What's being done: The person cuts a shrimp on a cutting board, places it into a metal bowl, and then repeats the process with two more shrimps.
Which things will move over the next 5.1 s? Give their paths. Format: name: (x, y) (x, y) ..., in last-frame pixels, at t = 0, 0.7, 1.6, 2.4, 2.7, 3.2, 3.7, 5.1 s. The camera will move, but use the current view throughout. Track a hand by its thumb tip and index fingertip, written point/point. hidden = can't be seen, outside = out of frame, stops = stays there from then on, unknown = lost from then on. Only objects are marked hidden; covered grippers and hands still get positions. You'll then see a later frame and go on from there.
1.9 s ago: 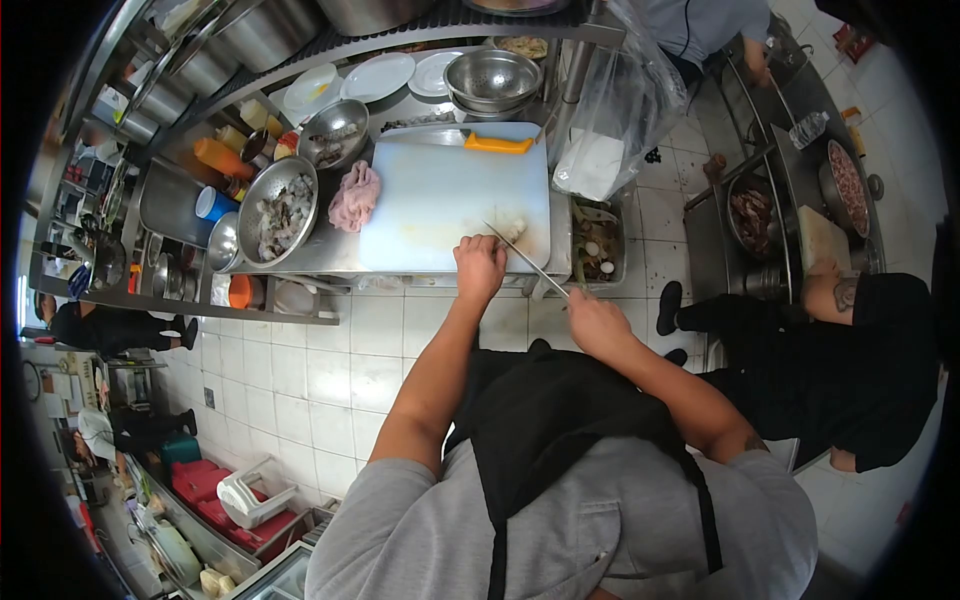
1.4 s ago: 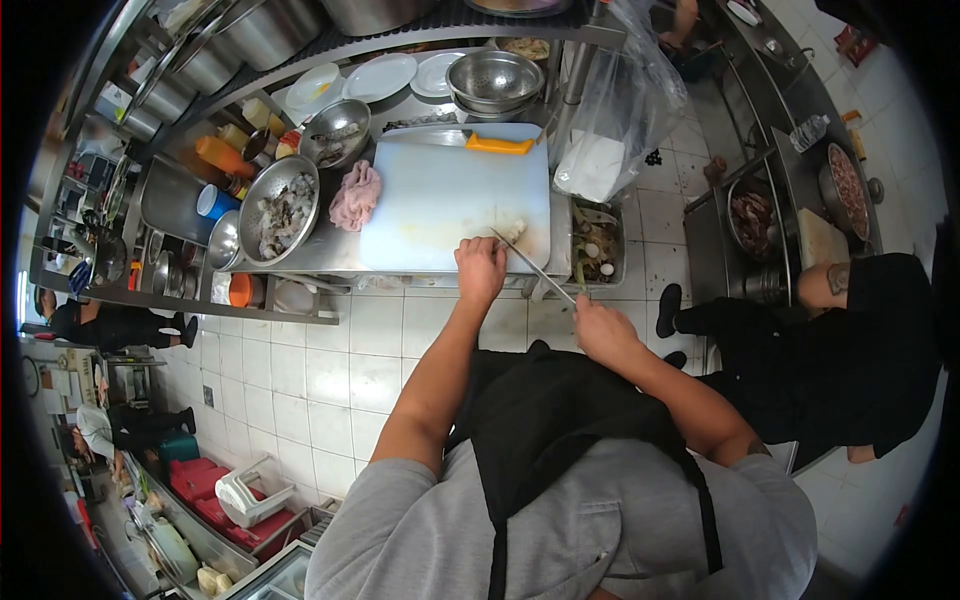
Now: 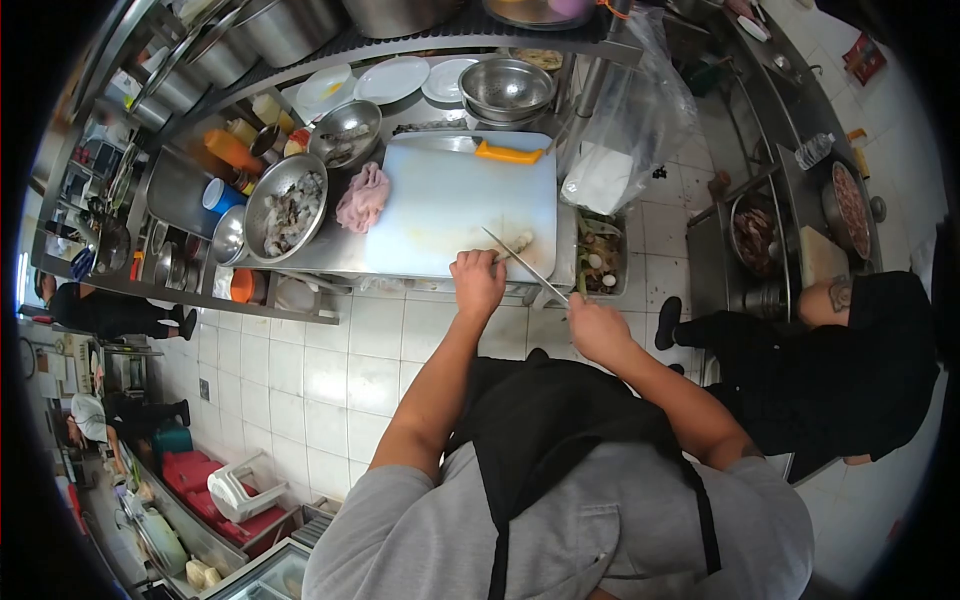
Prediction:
chef's knife with yellow handle: (538, 277) (537, 281) (535, 283) (536, 286) (549, 266) (557, 268) (560, 269) (561, 261)
raw shrimp: (513, 246) (511, 244) (512, 244) (511, 243) (508, 251) (517, 246) (510, 251) (331, 139)
left hand: (501, 264)/(495, 256) (502, 260)/(497, 258) (499, 265)/(494, 259) (499, 262)/(496, 260) (503, 263)/(496, 258) (515, 253)/(504, 251) (505, 260)/(494, 247) (338, 158)/(336, 157)

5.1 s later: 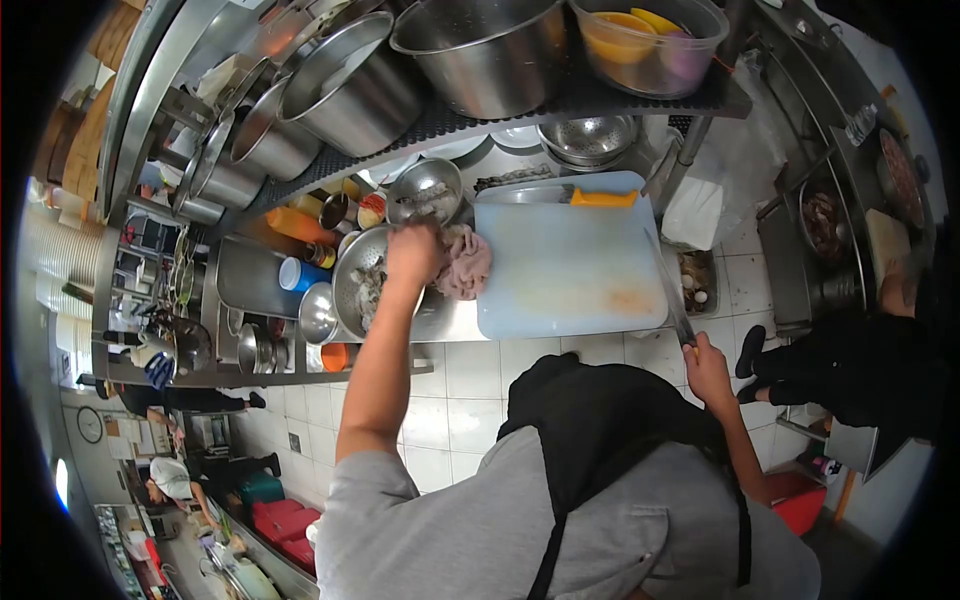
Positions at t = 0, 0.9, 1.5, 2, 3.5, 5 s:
chef's knife with yellow handle: (675, 307) (642, 326) (625, 323) (681, 363) (694, 303) (641, 366)
raw shrimp: hidden hidden (392, 263) (536, 274) (650, 292) (656, 293)
left hand: (435, 234)/(432, 233) (478, 258)/(473, 251) (401, 281)/(401, 265) (533, 287)/(523, 274) (647, 325)/(655, 286) (649, 333)/(655, 284)
right hand: (687, 346)/(695, 345) (643, 366)/(653, 369) (628, 367)/(638, 368) (675, 394)/(684, 397) (715, 322)/(719, 329) (635, 394)/(633, 403)

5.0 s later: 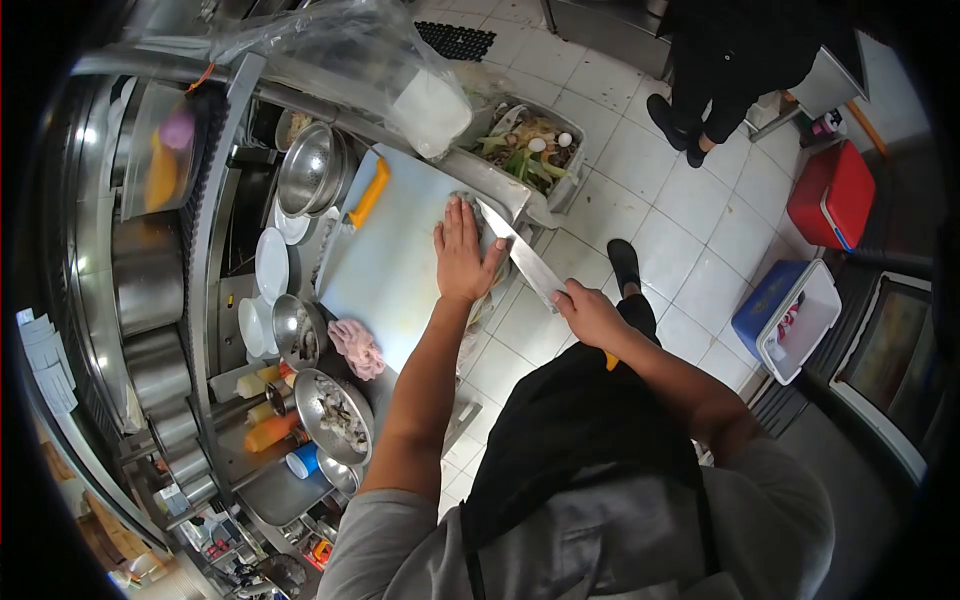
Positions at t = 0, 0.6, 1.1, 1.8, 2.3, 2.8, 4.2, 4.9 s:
chef's knife with yellow handle: (534, 268) (538, 289) (552, 284) (557, 277) (552, 262) (568, 169) (587, 113) (500, 182)
raw shrimp: (468, 207) (469, 208) (469, 209) (435, 226) (409, 239) (441, 244) (466, 197) (464, 219)
right hand: (555, 296)/(568, 300) (562, 319)/(576, 324) (579, 311)/(593, 314) (582, 303)/(595, 301) (579, 287)/(594, 284) (601, 189)/(618, 183) (622, 120)/(627, 112) (553, 184)/(562, 170)

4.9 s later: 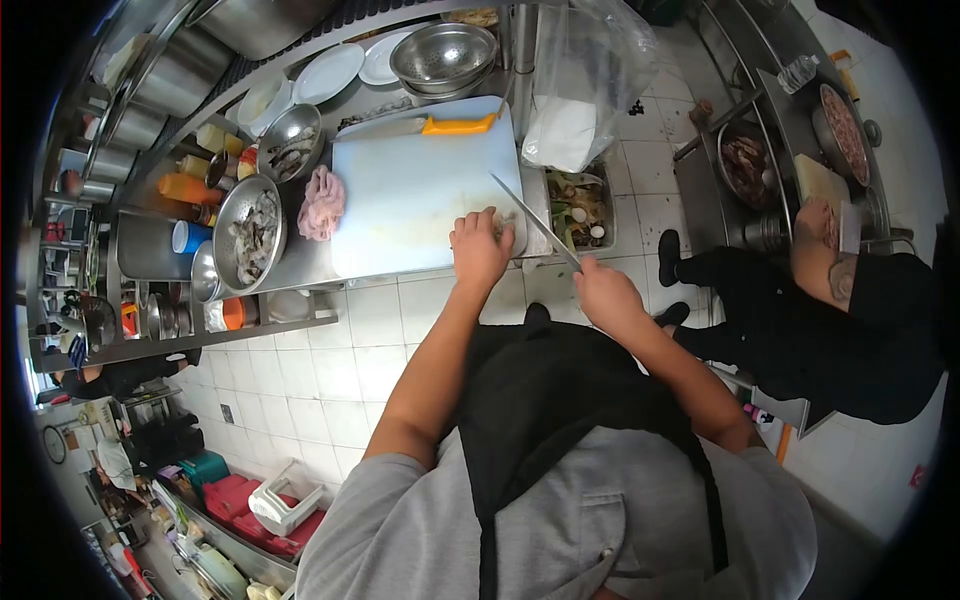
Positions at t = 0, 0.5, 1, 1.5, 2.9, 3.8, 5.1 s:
chef's knife with yellow handle: (550, 235) (549, 246) (545, 242) (554, 254) (539, 252) (547, 253) (548, 263)
right hand: (578, 276)/(591, 274) (589, 281)/(596, 277) (592, 281)/(592, 276) (600, 295)/(601, 290) (583, 294)/(585, 288) (588, 291)/(591, 289) (587, 303)/(593, 300)

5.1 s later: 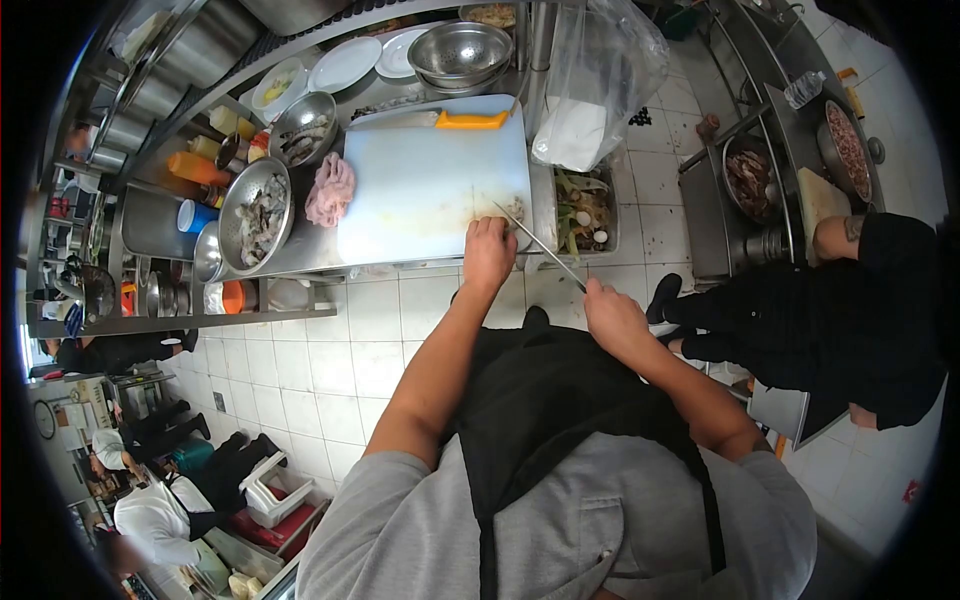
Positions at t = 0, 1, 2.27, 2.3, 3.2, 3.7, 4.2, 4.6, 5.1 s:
chef's knife with yellow handle: (554, 258) (552, 268) (564, 243) (564, 242) (535, 252) (527, 243) (535, 250) (528, 245) (527, 247)
left hand: (508, 234)/(504, 227) (507, 237)/(501, 231) (493, 225)/(489, 216) (491, 222)/(487, 213) (485, 231)/(481, 225) stops
right hand: (590, 298)/(596, 297) (586, 306)/(592, 304) (590, 287)/(601, 287) (592, 286)/(603, 285) (575, 283)/(584, 278) (569, 279)/(576, 275) (572, 286)/(583, 283) (567, 281)/(577, 278) (566, 283)/(574, 279)

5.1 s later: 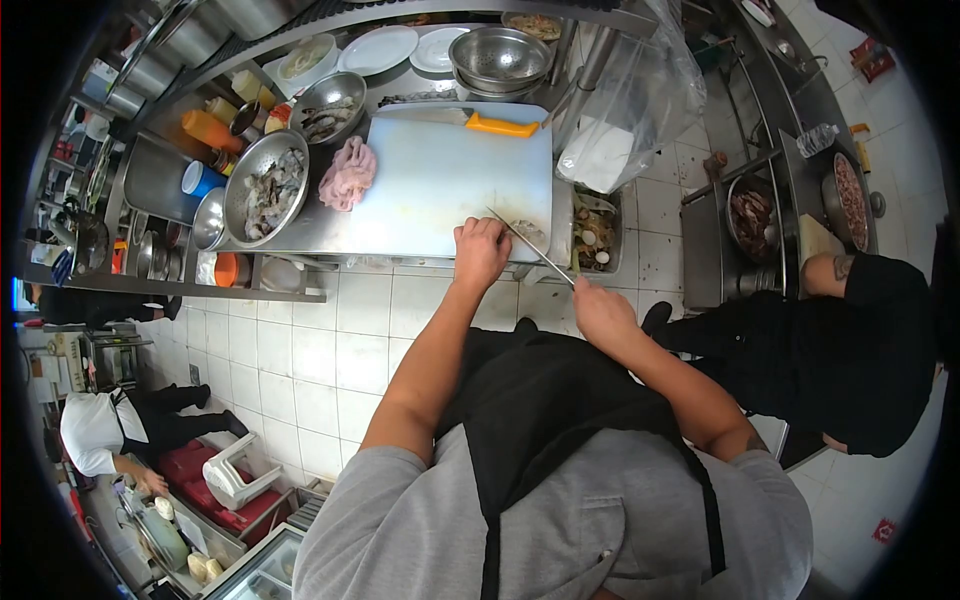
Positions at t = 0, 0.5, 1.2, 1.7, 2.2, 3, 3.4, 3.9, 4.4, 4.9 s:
chef's knife with yellow handle: (545, 258) (556, 268) (553, 255) (550, 262) (558, 268) (559, 257) (560, 266) (563, 256) (559, 260) (579, 253)
right hand: (579, 297)/(586, 295) (588, 306)/(597, 304) (586, 300)/(594, 297) (584, 303)/(591, 302) (590, 308)/(600, 306) (589, 301)/(596, 299) (592, 307)/(599, 306) (591, 300)/(602, 299) (592, 302)/(598, 302) (603, 295)/(614, 298)

